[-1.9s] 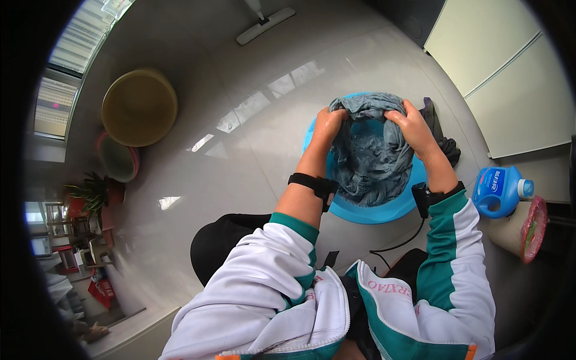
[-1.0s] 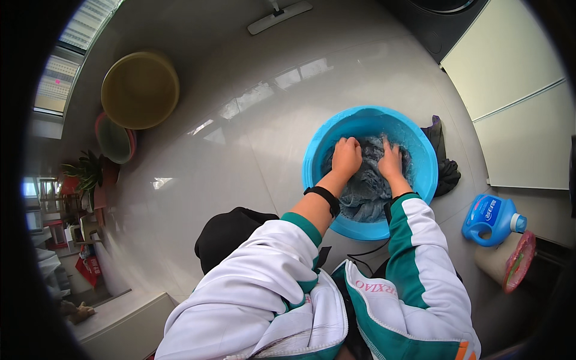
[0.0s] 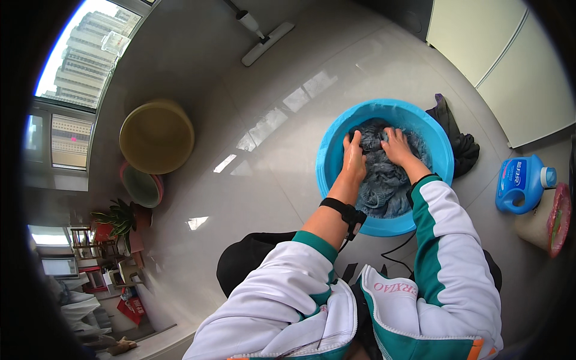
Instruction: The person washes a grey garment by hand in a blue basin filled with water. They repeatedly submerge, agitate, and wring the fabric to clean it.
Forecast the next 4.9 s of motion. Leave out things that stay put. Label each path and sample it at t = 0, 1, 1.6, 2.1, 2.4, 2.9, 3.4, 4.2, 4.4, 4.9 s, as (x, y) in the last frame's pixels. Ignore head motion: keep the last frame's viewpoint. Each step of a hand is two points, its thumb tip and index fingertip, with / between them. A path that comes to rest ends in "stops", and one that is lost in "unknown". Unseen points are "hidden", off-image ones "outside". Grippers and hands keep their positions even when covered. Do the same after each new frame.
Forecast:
wet grey garment: (383, 171) (384, 175) (383, 176) (386, 168) (382, 160) (394, 167) (393, 181) (388, 173) (384, 157) (399, 175)
left hand: (354, 133)/(355, 136) (354, 131)/(365, 135) (369, 153)/(356, 129) (365, 121)/(364, 112) (345, 114)/(346, 110) (367, 143)/(361, 136) (379, 189)/(373, 183) (370, 158)/(365, 153) (367, 129)/(366, 128) (389, 156)/(381, 154)
right hand: (384, 141)/(388, 130) (376, 132)/(380, 136) (377, 149)/(374, 137) (379, 163)/(377, 137) (395, 133)/(390, 129) (400, 145)/(400, 136) (401, 181)/(403, 173) (402, 164)/(400, 158) (391, 119)/(385, 115) (396, 149)/(396, 143)

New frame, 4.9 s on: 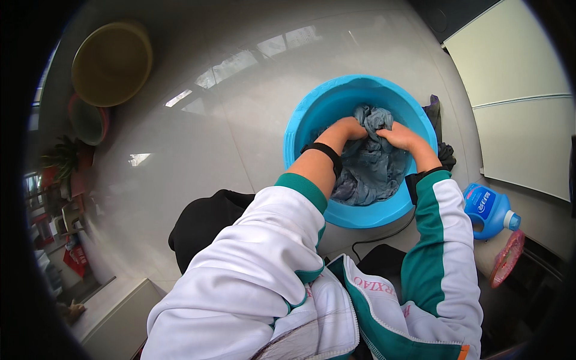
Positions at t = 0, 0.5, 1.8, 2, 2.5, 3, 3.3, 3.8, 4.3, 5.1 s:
wet grey garment: (370, 160) (359, 172) (359, 153) (353, 154) (352, 156) (352, 167) (354, 151) (351, 155) (357, 170) (348, 155)
left hand: (365, 137)/(355, 132) (348, 167)/(343, 157) (344, 120)/(346, 102) (362, 131)/(353, 122) (344, 102)/(353, 119) (350, 103)/(360, 113) (349, 99)/(349, 105) (344, 109)/(338, 115) (334, 101)/(345, 109) (342, 104)/(337, 110)
right hand: (376, 133)/(376, 126) (365, 173)/(377, 170) (375, 119)/(396, 112) (363, 133)/(375, 112) (365, 129)/(365, 112) (349, 122)/(351, 121) (378, 111)/(388, 111) (372, 128)/(377, 112) (336, 128)/(344, 125) (360, 119)/(362, 110)

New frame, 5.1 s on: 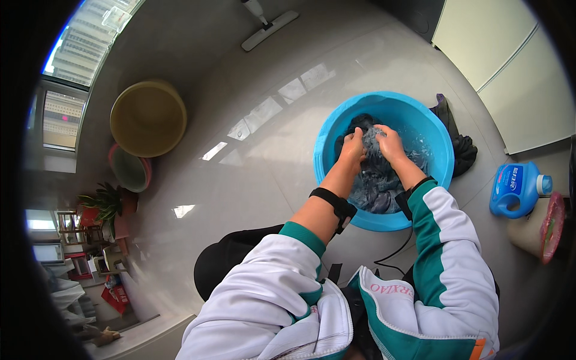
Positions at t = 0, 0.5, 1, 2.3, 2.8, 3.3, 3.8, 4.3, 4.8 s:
wet grey garment: (374, 169) (382, 173) (380, 173) (384, 176) (381, 173) (383, 171) stops
left hand: (357, 125)/(357, 132) (349, 125)/(357, 123) (372, 141)/(358, 118) (400, 166)/(392, 166) (357, 125)/(370, 132) (371, 123)/(375, 125) (363, 132)/(359, 144) (350, 124)/(365, 130) (363, 124)/(362, 124)
right hand: (377, 134)/(377, 126) (353, 138)/(358, 136) (380, 148)/(379, 130) (387, 144)/(391, 126) (373, 148)/(370, 136) (374, 131)/(378, 138) (389, 133)/(391, 119) (375, 138)/(368, 141) (383, 120)/(389, 120)

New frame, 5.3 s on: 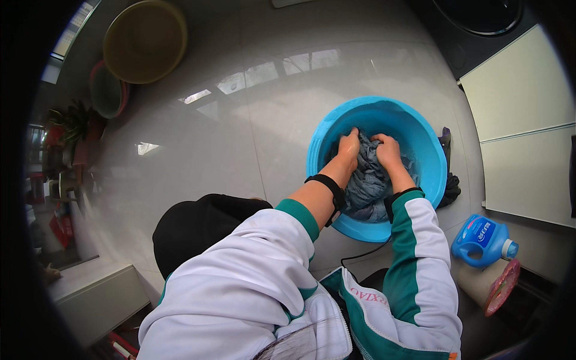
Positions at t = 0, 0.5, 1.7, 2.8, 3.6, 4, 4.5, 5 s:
wet grey garment: (369, 178) (371, 178) (370, 178) (380, 159) (380, 171) (380, 177) (383, 171) (385, 172)
left hand: (355, 127)/(349, 136) (359, 121)/(369, 127) (359, 124)/(368, 129) (381, 115)/(374, 109) (368, 117)/(365, 110) (364, 170)/(359, 137) (400, 112)/(396, 120) (409, 114)/(413, 120)
right hand: (382, 145)/(376, 135) (362, 136)/(370, 132) (368, 131)/(374, 130) (400, 124)/(415, 112) (407, 133)/(418, 128) (404, 163)/(409, 135) (408, 132)/(410, 121) (386, 161)/(390, 137)

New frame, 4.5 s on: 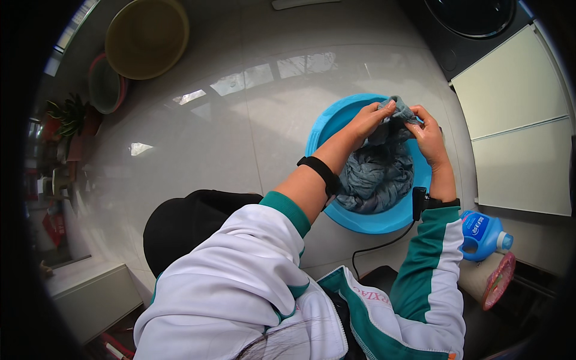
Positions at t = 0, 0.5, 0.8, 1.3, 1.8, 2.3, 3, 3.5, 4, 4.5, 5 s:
wet grey garment: (379, 164) (380, 164) (375, 160) (369, 172) (366, 169) (366, 170) (378, 162) (378, 166) (391, 152) (404, 150) (376, 164)
left hand: (394, 107)/(390, 115) (404, 107)/(407, 113) (382, 95)/(384, 98) (366, 127)/(343, 124) (361, 110)/(372, 120) (365, 119)/(367, 127) (388, 153)/(381, 127) (396, 128)/(398, 112) (417, 119)/(401, 84) (404, 120)/(398, 102) (370, 115)/(366, 95)
right hand: (402, 126)/(404, 116) (381, 155)/(385, 132) (384, 151)/(382, 143) (374, 152)/(375, 133) (370, 141)/(371, 139) (380, 125)/(385, 132) (428, 104)/(416, 102) (410, 150)/(404, 116) (428, 121)/(437, 89) (468, 128)/(467, 93) (400, 121)/(409, 114)

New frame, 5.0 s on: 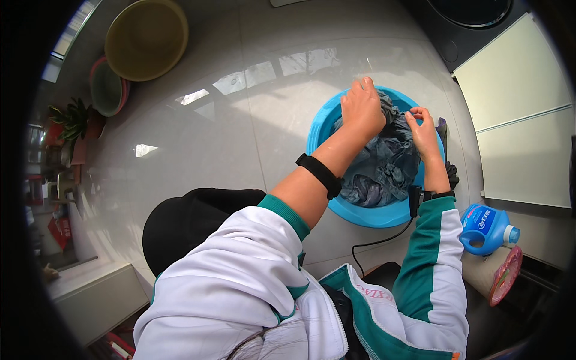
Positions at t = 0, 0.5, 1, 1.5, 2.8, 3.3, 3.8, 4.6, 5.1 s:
wet grey garment: (382, 157) (377, 174) (367, 182) (376, 176) (372, 155) (378, 166) (380, 162) (378, 156) (368, 166)
left hand: (374, 108)/(369, 89) (367, 156)/(367, 140) (360, 176)/(360, 170) (368, 160)/(363, 156) (390, 141)/(396, 148) (388, 137)/(377, 142) (383, 137)/(387, 151) (423, 148)/(411, 155) (386, 160)/(378, 165)
right hand: (404, 114)/(413, 107) (387, 158)/(387, 140) (378, 180)/(371, 164) (392, 164)/(390, 152) (393, 146)/(397, 153) (387, 164)/(402, 151) (397, 152)/(402, 145) (411, 165)/(413, 161) (382, 159)/(393, 152)

